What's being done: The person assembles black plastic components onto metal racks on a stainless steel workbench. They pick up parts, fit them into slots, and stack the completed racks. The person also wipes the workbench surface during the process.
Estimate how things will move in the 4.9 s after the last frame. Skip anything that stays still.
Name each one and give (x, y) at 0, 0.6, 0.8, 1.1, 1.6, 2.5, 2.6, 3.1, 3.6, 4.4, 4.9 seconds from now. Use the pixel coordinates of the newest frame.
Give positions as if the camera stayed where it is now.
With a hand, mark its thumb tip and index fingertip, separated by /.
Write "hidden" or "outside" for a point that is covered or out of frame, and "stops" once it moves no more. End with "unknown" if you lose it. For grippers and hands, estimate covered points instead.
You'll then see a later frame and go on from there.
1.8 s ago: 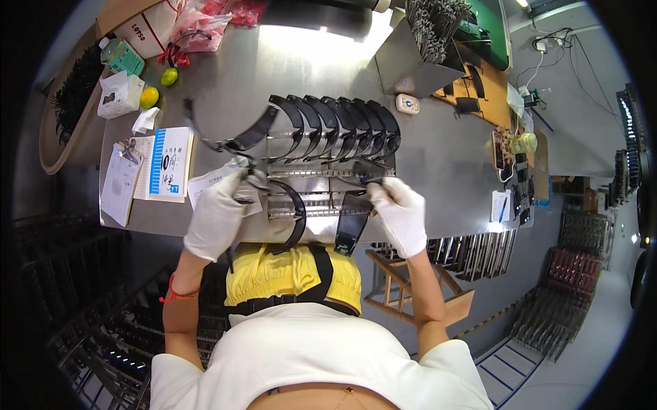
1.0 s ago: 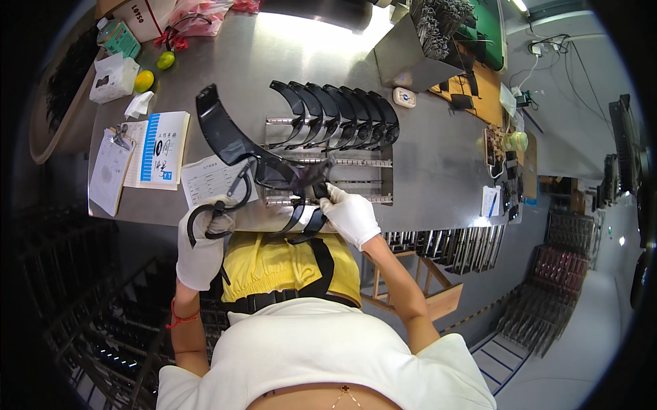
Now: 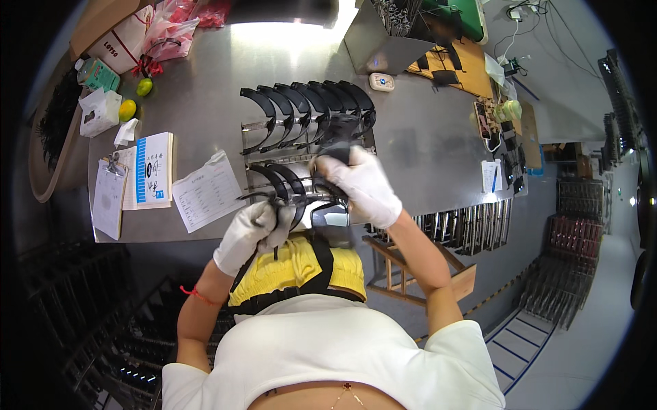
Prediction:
curved black visor lens: (333, 174) (305, 195) (303, 190) (313, 196) (316, 190) stops
thin metal rod: hidden hidden hidden hidden hidden (169, 147) (174, 133) (172, 127) (213, 133) (260, 131) (260, 135)
left hand: (276, 212)/(288, 219) (80, 193)/(65, 177) (42, 152)/(28, 149) (254, 68)/(256, 39) (427, 12)/outside (146, 152)/(159, 149) (141, 136)/(155, 135) (154, 120)/(166, 122) (186, 133)/(197, 133) (228, 131)/(236, 133) (220, 131)/(228, 135)
right hand: (320, 171)/(316, 170) (307, 177)/(317, 175) (309, 169)/(317, 170) (329, 187)/(330, 183) (328, 186)/(328, 185) (300, 96)/(288, 88) (281, 100)/(267, 87) (283, 112)/(267, 99) unknown

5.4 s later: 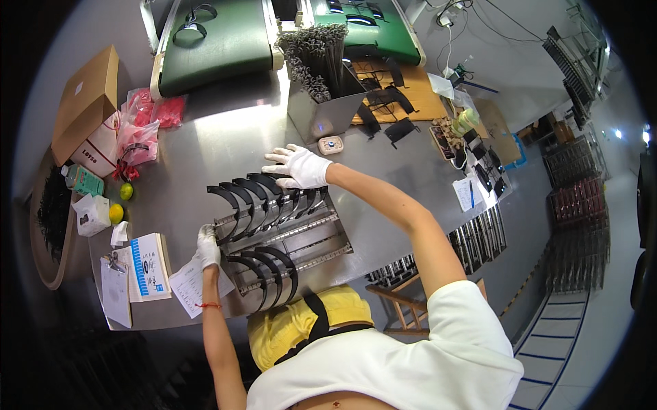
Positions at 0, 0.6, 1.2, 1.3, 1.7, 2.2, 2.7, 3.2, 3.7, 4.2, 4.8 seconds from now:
black plastic sprue: (194, 24) (194, 24) (194, 24) (194, 24) (196, 29) (197, 52) (202, 243) (205, 286) (254, 290) outside hidden
curved black visor lens: (203, 12) (203, 12) (203, 12) (203, 12) (199, 17) (209, 63) (251, 239) (299, 255) stops
curved black visor lens: (189, 36) (189, 36) (189, 36) (189, 36) (182, 42) (172, 69) (164, 260) (160, 282) (332, 239) (317, 247) (315, 248)
left hand: (209, 223)/(210, 222) (217, 219)/(215, 226) (231, 234)/(231, 244) (229, 234)/(228, 244) (231, 239)/(227, 244) (226, 236)/(224, 245) (195, 243)/(181, 221) (204, 274)/(213, 265) (259, 279)/(276, 273) (97, 366)/(89, 366) (305, 277)/(304, 272)
right hand: (281, 179)/(267, 164) (309, 161)/(308, 166) (256, 123)/(260, 115) (230, 100)/(237, 90) (191, 49)/(203, 28) (188, 65)/(186, 62) (248, 232)/(235, 227) (299, 252)/(305, 252) (317, 227)/(316, 231) (315, 240)/(308, 232) (318, 229)/(311, 220)

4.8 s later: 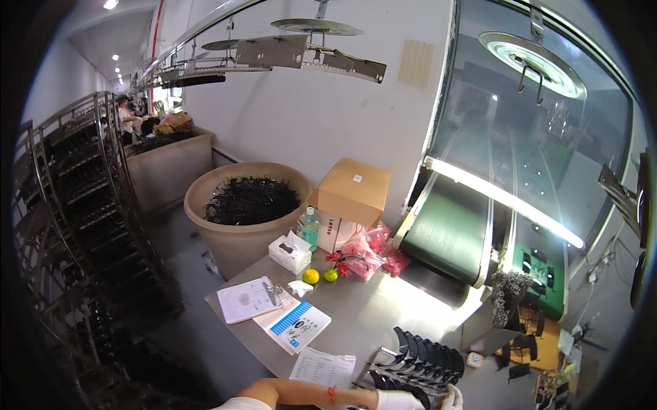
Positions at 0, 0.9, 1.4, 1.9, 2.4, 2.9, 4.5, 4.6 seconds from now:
small wooden block: (450, 396) outside outside (564, 403) hidden hidden hidden hidden
empty slotted metal rack: (308, 57) (306, 57) (479, 245) (541, 390) outside outside outside outside
ring sprue with black lenses: hidden hidden (530, 321) (530, 321) (530, 321) (530, 321) (447, 399) (446, 400)
flat black visor lens: hidden hidden (542, 322) (542, 322) (542, 322) (538, 321) outside outside
left hand: outside (307, 114)/(307, 102) (324, 171)/(328, 161) (511, 386)/(517, 381) outside outside (487, 400)/(483, 373) (487, 401)/(484, 374)
right hand: (451, 392)/(447, 387) outside outside (570, 400)/(565, 398) (538, 369)/(544, 361) (527, 329)/(540, 318) outside outside

